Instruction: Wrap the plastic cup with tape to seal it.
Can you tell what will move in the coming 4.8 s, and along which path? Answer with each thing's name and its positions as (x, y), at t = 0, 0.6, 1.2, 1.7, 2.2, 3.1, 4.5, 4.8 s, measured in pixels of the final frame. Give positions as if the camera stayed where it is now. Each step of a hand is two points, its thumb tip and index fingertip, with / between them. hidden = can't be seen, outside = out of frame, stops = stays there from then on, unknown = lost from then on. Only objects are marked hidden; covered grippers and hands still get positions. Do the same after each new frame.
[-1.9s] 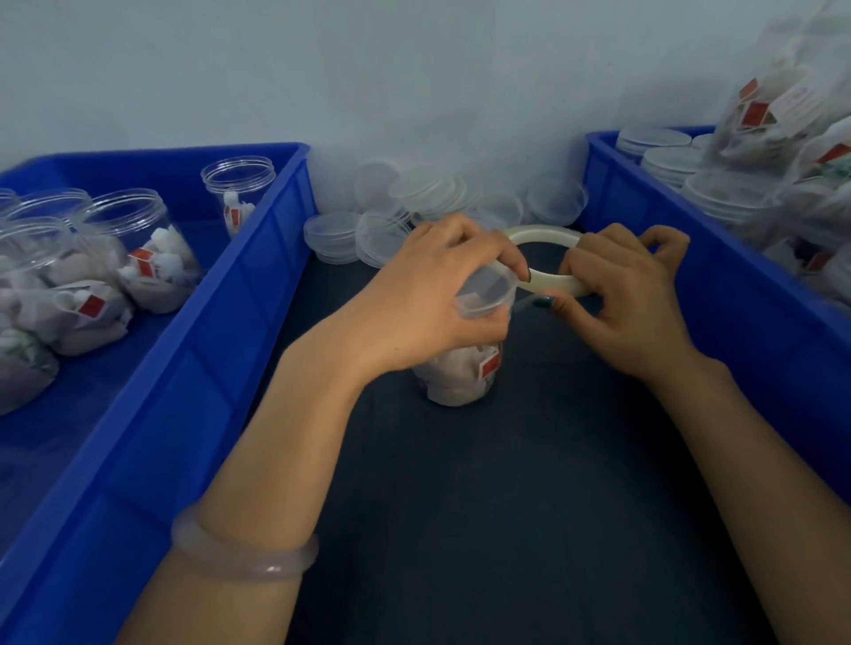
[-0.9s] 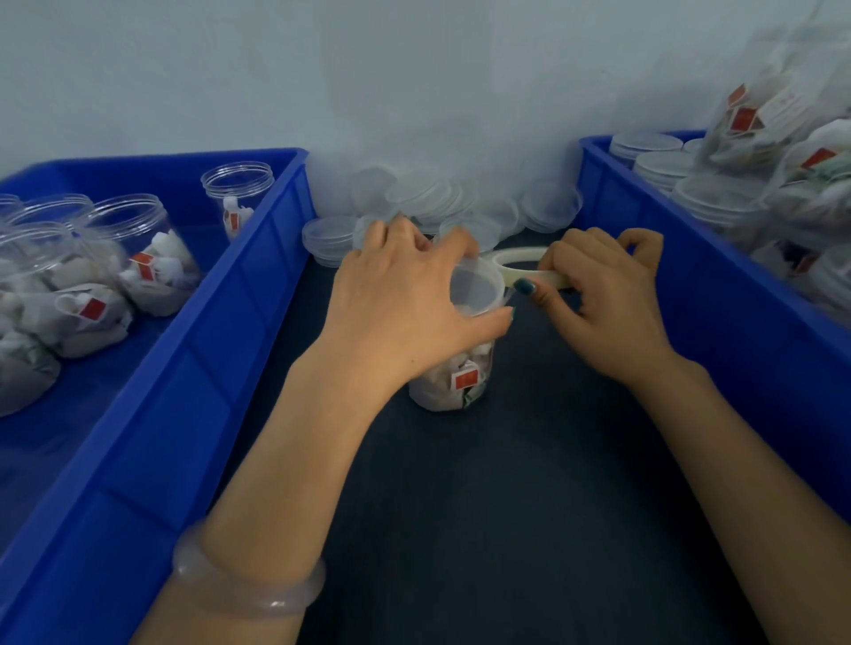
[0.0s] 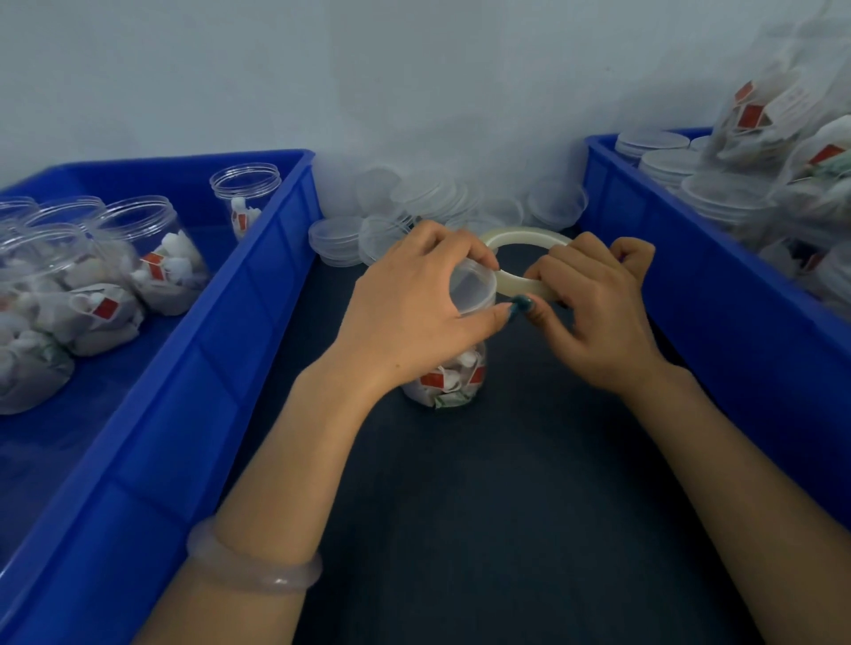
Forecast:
clear lidded plastic cup of tea bags: (447, 343) (447, 343) (448, 337) (455, 336) (454, 335) (475, 353) (472, 342) (466, 334)
roll of clear tape: (524, 262) (528, 267) (528, 256) (531, 264) (525, 257) (559, 220) (537, 300) (537, 300)
left hand: (516, 307)/(497, 263) (510, 320)/(503, 276) (504, 308)/(474, 228) (530, 313)/(483, 250) (511, 287)/(483, 246) (533, 312)/(504, 267) (428, 252)/(460, 253) (411, 279)/(449, 286)
right hand: (524, 279)/(536, 295) (514, 272)/(548, 293) (533, 268)/(550, 287) (519, 265)/(547, 287) (535, 268)/(525, 279) (551, 219)/(550, 242) (445, 348)/(504, 252) (432, 351)/(487, 246)

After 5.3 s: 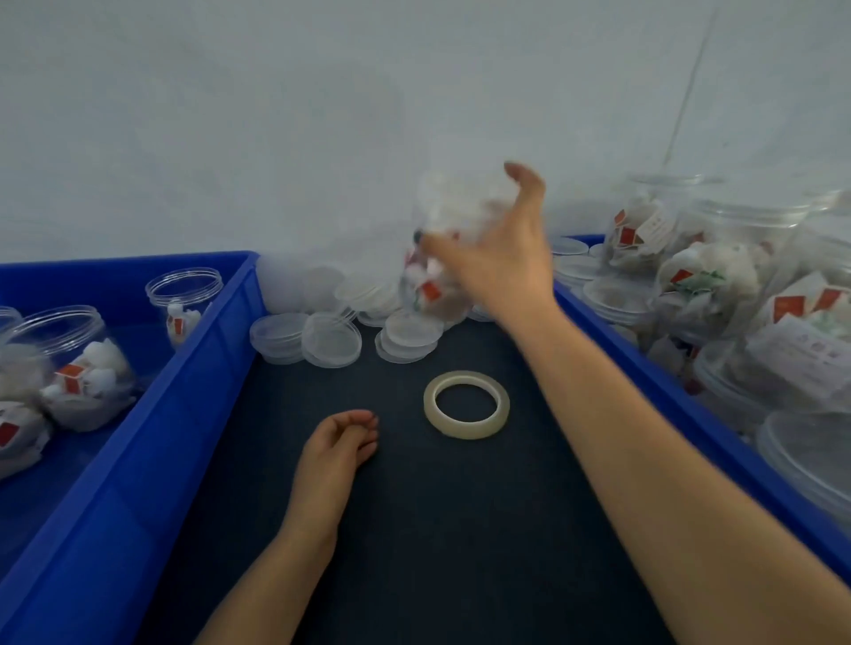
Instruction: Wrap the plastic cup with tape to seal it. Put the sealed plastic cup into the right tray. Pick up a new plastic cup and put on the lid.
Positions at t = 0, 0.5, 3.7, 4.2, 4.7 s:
clear lidded plastic cup of tea bags: (449, 253) (570, 225) stops
clear plastic cup of tea bags with white label: (189, 309) (189, 309) (109, 291) (284, 366) (351, 417)
right hand: (416, 241)/(503, 167) (531, 203)/(577, 166) (120, 274)/(64, 206) (304, 374)/(256, 316) (404, 321)/(389, 310)

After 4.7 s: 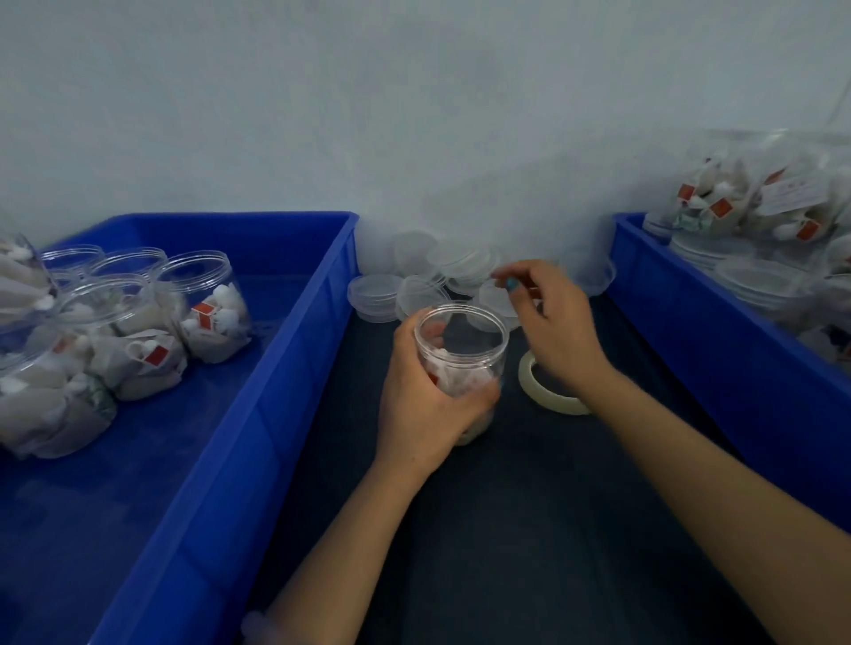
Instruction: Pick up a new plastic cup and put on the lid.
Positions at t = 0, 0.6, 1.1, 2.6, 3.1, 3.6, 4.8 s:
clear plastic cup of tea bags with white label: (461, 374) (483, 381) (501, 399) (513, 381) (510, 377) (494, 384) (504, 385)
translucent round plastic lid: (501, 295) (507, 269) (501, 323) (486, 342) (477, 342) (448, 356) (464, 352)
left hand: (505, 389)/(443, 309) (518, 403)/(464, 316) (530, 382)/(453, 293) (523, 359)/(494, 311) (507, 346)/(492, 301) (471, 333)/(455, 316) (462, 338)/(469, 292)
right hand: (513, 286)/(497, 274) (526, 272)/(530, 271) (526, 307)/(510, 288) (479, 422)/(538, 315) (484, 421)/(539, 330) (489, 424)/(519, 335) (488, 428)/(526, 336)

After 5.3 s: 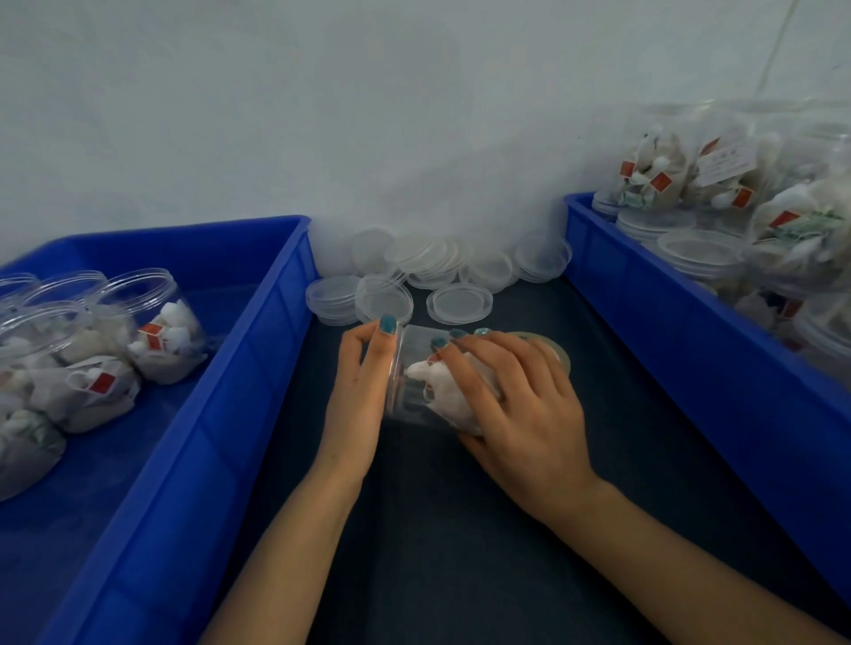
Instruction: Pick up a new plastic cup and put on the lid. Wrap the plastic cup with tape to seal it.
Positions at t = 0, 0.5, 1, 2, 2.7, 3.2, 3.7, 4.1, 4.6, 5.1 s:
roll of clear tape: (535, 360) (535, 360) (529, 362) (522, 365) (546, 301) (514, 319) (515, 316) (523, 311) (511, 334) (565, 333)
clear plastic cup of tea bags with white label: (448, 382) (445, 401) (473, 357) (438, 391) (451, 380) stops
translucent round plastic lid: (395, 368) (398, 358) (425, 320) (409, 341) (446, 334) stops
left hand: (396, 327)/(407, 334) (419, 339)/(423, 319) (417, 341)/(407, 298) (455, 365)/(382, 293) (464, 381)/(446, 326) (451, 363)/(435, 344) (449, 358)/(440, 346) (463, 373)/(444, 372) (470, 362)/(446, 375) (446, 356)/(417, 367)
right hand: (453, 393)/(457, 341) (440, 450)/(457, 359) (451, 400)/(484, 323) (500, 350)/(490, 326) (546, 325)/(547, 314) (504, 374)/(499, 356) (501, 366)/(495, 354) (516, 354)/(510, 337) (510, 358)/(518, 338) (574, 326)/(591, 333)

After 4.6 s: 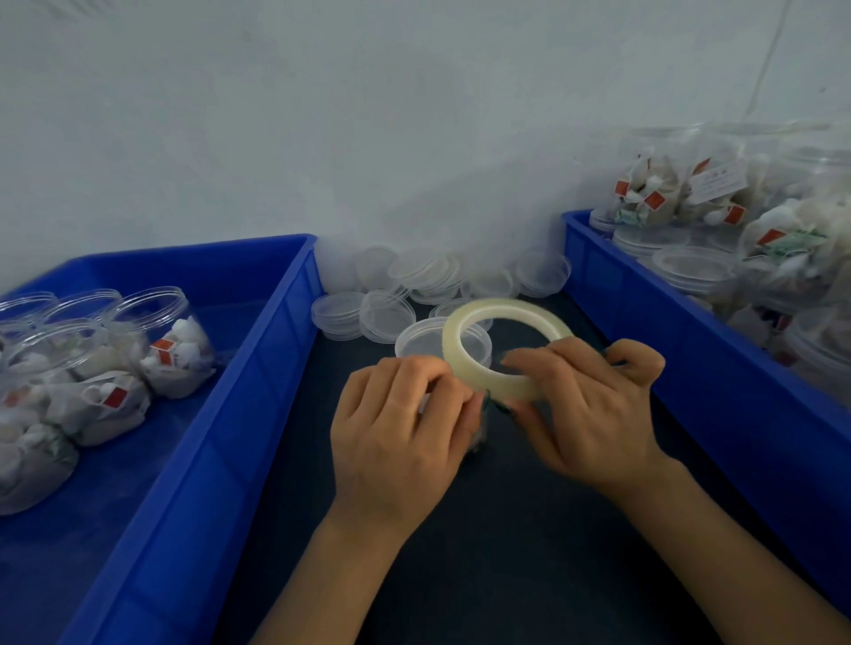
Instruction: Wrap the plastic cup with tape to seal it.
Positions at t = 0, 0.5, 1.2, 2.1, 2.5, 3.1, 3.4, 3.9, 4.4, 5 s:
roll of clear tape: (508, 350) (561, 348) (558, 328) (549, 336) (551, 337) (550, 339) (557, 329) (550, 323) (545, 356) (539, 328)
clear plastic cup of tea bags with white label: (443, 395) (443, 395) (443, 395) (449, 395) (448, 394) (452, 394) (455, 392) (465, 397) (465, 399) (457, 400)
translucent round plastic lid: (441, 346) (441, 346) (441, 346) (444, 346) (443, 346) (446, 346) (448, 343) (459, 348) stops
left hand: (469, 377)/(447, 389) (445, 371)/(418, 382) (400, 383)/(383, 394) (431, 381)/(391, 336) (459, 388)/(401, 319) (475, 318)/(447, 294) (529, 331)/(464, 307) (460, 337)/(484, 316) (523, 371)/(502, 324) (506, 380)/(498, 311)
right hand: (508, 373)/(516, 353) (570, 341)/(588, 348) (541, 344)/(561, 347) (527, 344)/(554, 351) (528, 344)/(556, 353) (529, 345)/(554, 353) (548, 339)/(551, 347) (526, 350)/(542, 345) (522, 358)/(529, 369) (534, 350)/(539, 362)

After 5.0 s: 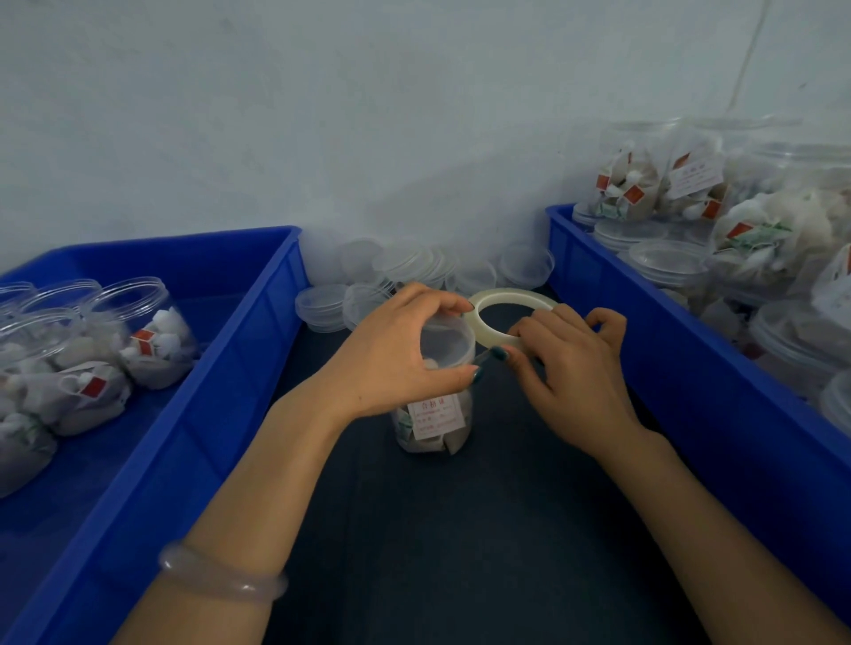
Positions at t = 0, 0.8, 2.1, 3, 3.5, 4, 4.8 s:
roll of clear tape: (513, 319) (511, 317) (510, 333) (507, 325) (498, 333) (503, 336) (503, 325)
left hand: (478, 370)/(473, 302) (492, 363)/(453, 294) (466, 386)/(479, 335) (480, 362)/(429, 311) (471, 386)/(452, 301) (504, 373)/(451, 316) (467, 383)/(454, 311)
right hand: (507, 341)/(514, 353) (504, 342)/(509, 353) (489, 346)/(517, 364) (503, 347)/(512, 361) (491, 352)/(512, 369) (500, 361)/(508, 364) (479, 356)/(494, 360)

